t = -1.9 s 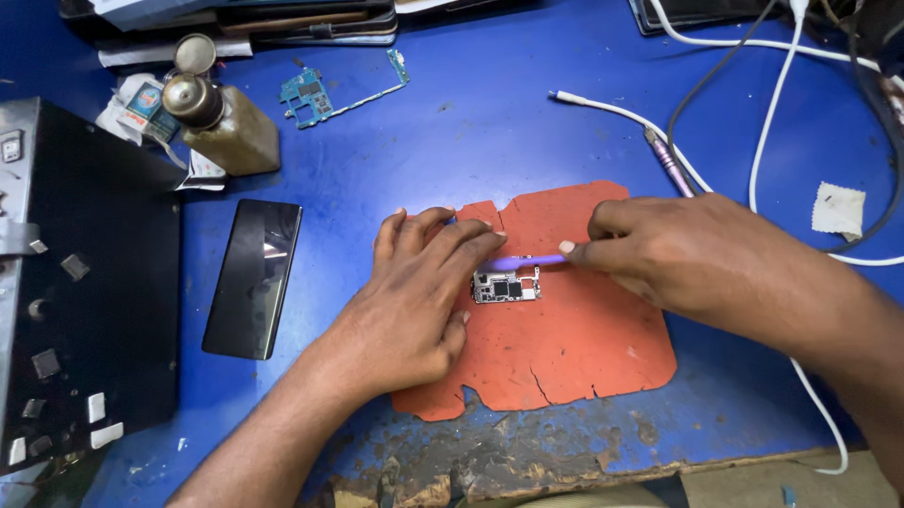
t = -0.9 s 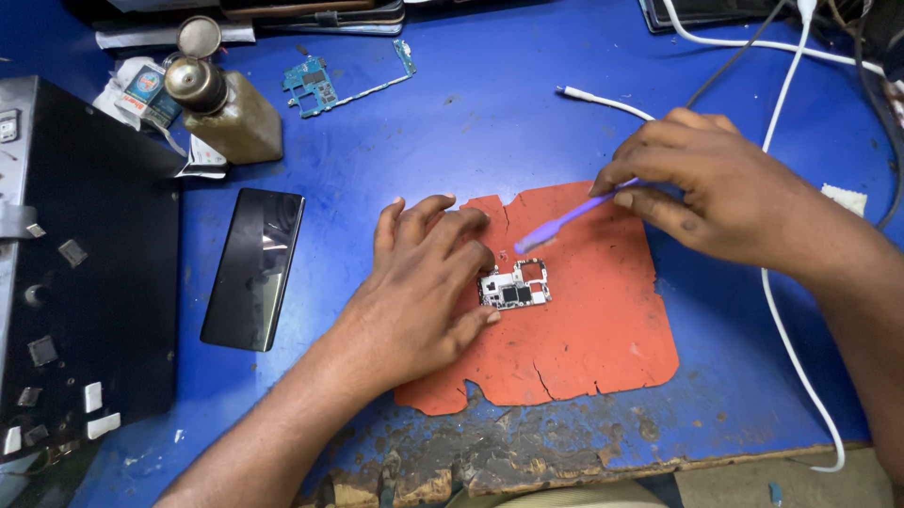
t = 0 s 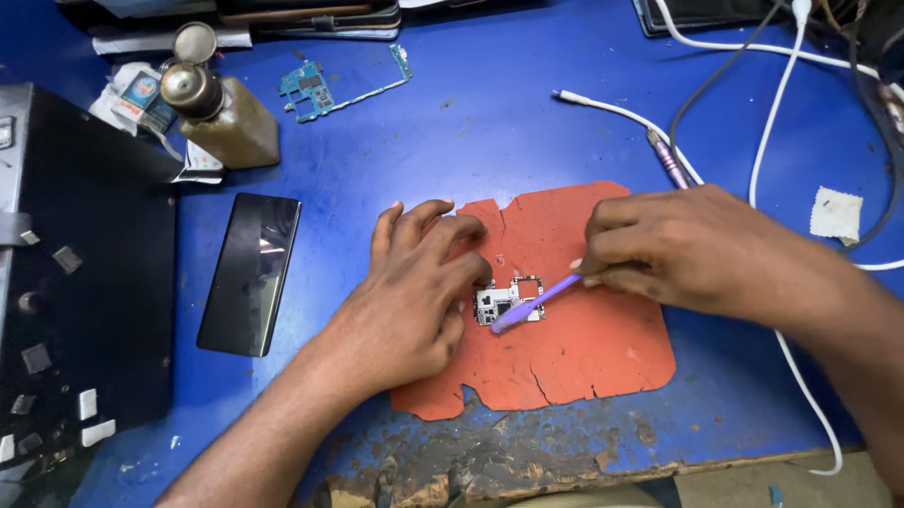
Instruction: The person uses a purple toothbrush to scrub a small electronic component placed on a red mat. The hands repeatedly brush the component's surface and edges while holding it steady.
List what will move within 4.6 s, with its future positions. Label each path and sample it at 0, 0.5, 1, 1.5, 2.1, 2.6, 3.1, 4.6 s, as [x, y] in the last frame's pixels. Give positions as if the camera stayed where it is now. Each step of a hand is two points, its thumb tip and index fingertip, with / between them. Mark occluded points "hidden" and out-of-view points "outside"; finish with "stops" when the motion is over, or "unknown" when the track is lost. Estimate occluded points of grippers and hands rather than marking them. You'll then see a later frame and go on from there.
right hand: [602, 289]/[592, 269] [607, 280]/[590, 259] [597, 305]/[583, 290] [601, 304]/[580, 286] [601, 301]/[589, 286] [597, 303]/[583, 291] [603, 307]/[584, 291] [600, 293]/[588, 280]

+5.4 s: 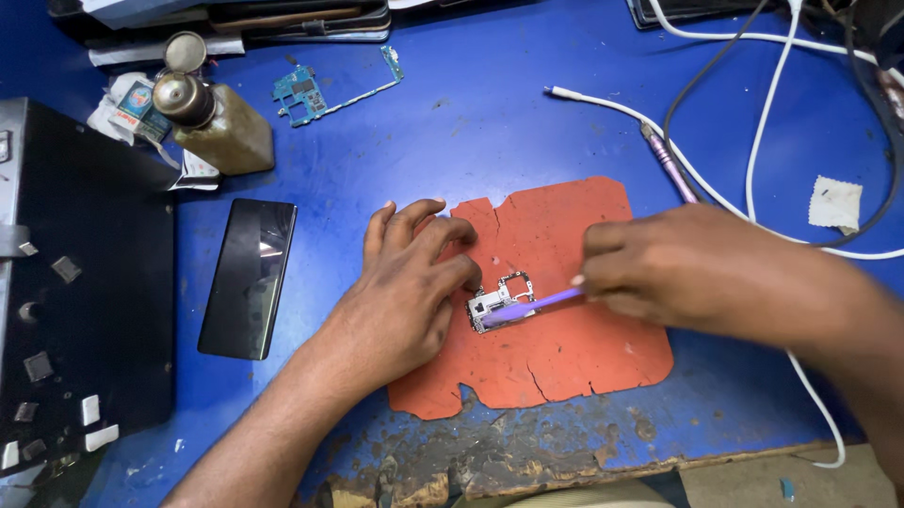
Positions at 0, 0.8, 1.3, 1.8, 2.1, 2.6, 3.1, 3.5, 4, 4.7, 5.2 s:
purple toothbrush: [566, 295] [545, 282] [570, 285] [547, 304] [544, 306] [583, 282] [553, 293] [577, 280] [552, 298] [551, 303] [563, 280]

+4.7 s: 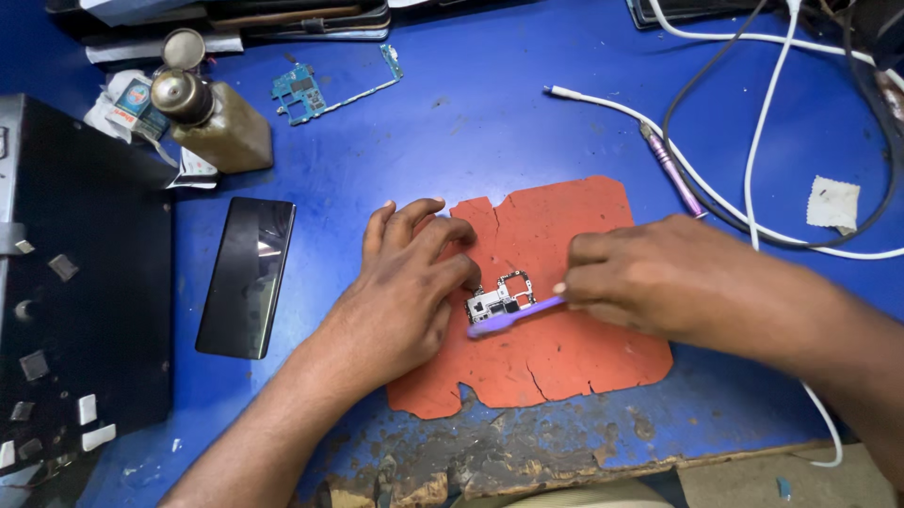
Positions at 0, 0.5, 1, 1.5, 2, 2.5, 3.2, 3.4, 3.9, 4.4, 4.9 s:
purple toothbrush: [549, 302] [562, 279] [558, 289] [569, 280] [531, 254] [499, 307] [399, 211] [433, 245] [464, 279] [452, 274] [456, 270]
small silver and black circuit board: [501, 303] [500, 305] [501, 303] [500, 304] [511, 301] [511, 301] [511, 287] [531, 268] [526, 283] stops
left hand: [442, 300]/[463, 289] [443, 300]/[465, 288] [440, 300]/[463, 288] [435, 297]/[466, 285] [431, 232]/[447, 203] [514, 327]/[534, 272] [400, 221]/[393, 208] [416, 256]/[423, 241] [446, 292]/[452, 284] [425, 293]/[449, 281] [420, 292]/[452, 278]
right hand: [596, 313]/[574, 294] [601, 298]/[587, 284] [595, 303]/[575, 290] [600, 296]/[584, 280] [578, 272]/[555, 252] [541, 325]/[536, 315] [539, 314]/[536, 265] [567, 288]/[548, 241] [568, 306]/[525, 256] [570, 306]/[516, 265] [584, 292]/[521, 258]

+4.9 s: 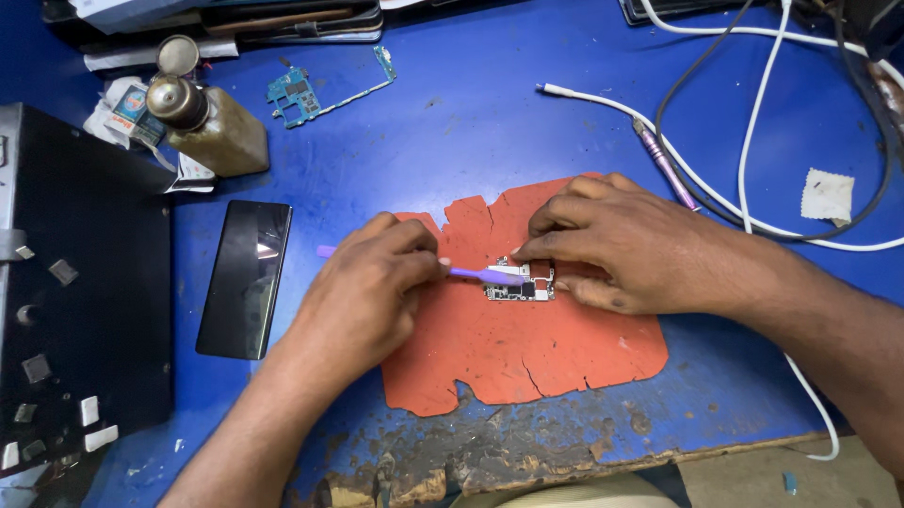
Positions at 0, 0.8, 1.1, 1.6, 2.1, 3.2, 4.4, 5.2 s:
purple toothbrush: [449, 271] [457, 281] [445, 281] [461, 288] [458, 282] [450, 273] [480, 287] [441, 271]
left hand: [414, 293]/[445, 278] [414, 295]/[451, 282] [406, 297]/[439, 282] [408, 301]/[444, 287] [406, 298]/[448, 283] [414, 294]/[447, 279] [428, 308]/[471, 290] [416, 282]/[439, 275]
right hand: [576, 290]/[514, 258] [576, 271]/[522, 254] [572, 270]/[526, 255] [567, 276]/[525, 262] [566, 274]/[530, 263] [568, 271]/[523, 258] [566, 273]/[526, 258] [571, 288]/[525, 265]

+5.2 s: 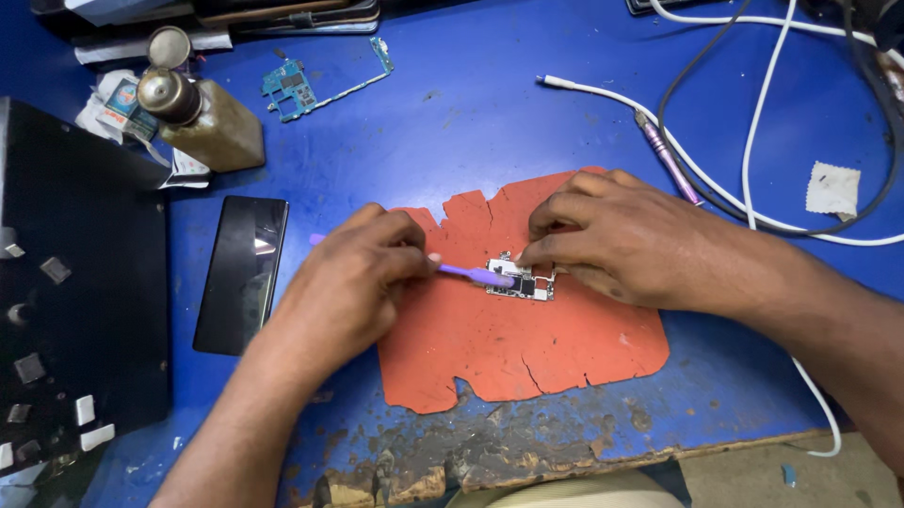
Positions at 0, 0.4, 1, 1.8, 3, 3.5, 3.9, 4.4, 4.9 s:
purple toothbrush: [439, 267] [455, 280] [450, 275] [486, 279] [447, 275] [470, 287] [460, 280] [476, 279] [448, 264]
left hand: [414, 277]/[437, 271] [404, 289]/[443, 278] [410, 296]/[448, 275] [430, 302]/[466, 281] [415, 294]/[441, 279] [416, 298]/[456, 280] [413, 306]/[455, 280] [439, 288]/[466, 272] [418, 289]/[447, 270]

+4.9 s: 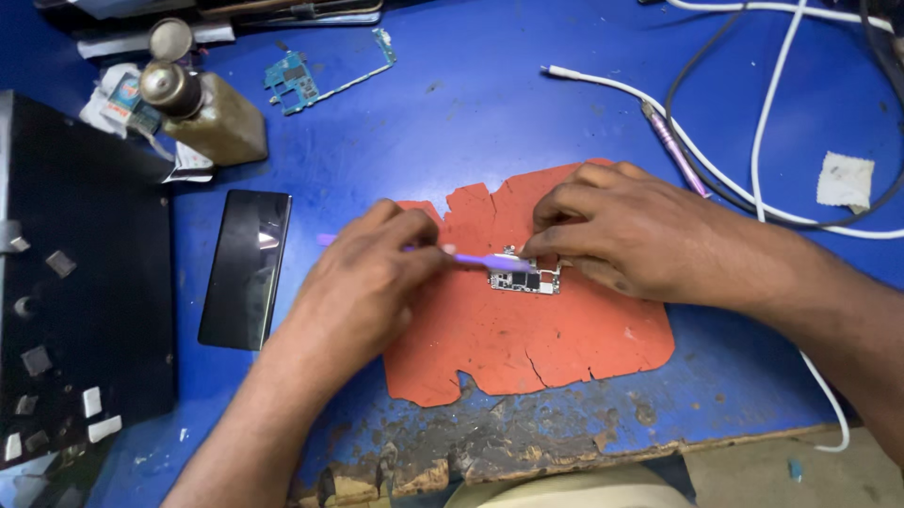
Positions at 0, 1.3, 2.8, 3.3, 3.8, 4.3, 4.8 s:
purple toothbrush: [452, 257] [474, 269] [448, 263] [459, 274] [474, 279] [456, 262] [471, 267]
left hand: [422, 282]/[450, 263] [421, 284]/[459, 267] [416, 281]/[447, 267] [404, 289]/[446, 274] [411, 294]/[454, 276] [424, 282]/[455, 263] [438, 285]/[467, 269]
right hand: [574, 274]/[522, 251] [575, 259]/[536, 240] [569, 254]/[538, 242] [567, 253]/[535, 241] [582, 265]/[524, 250] stops

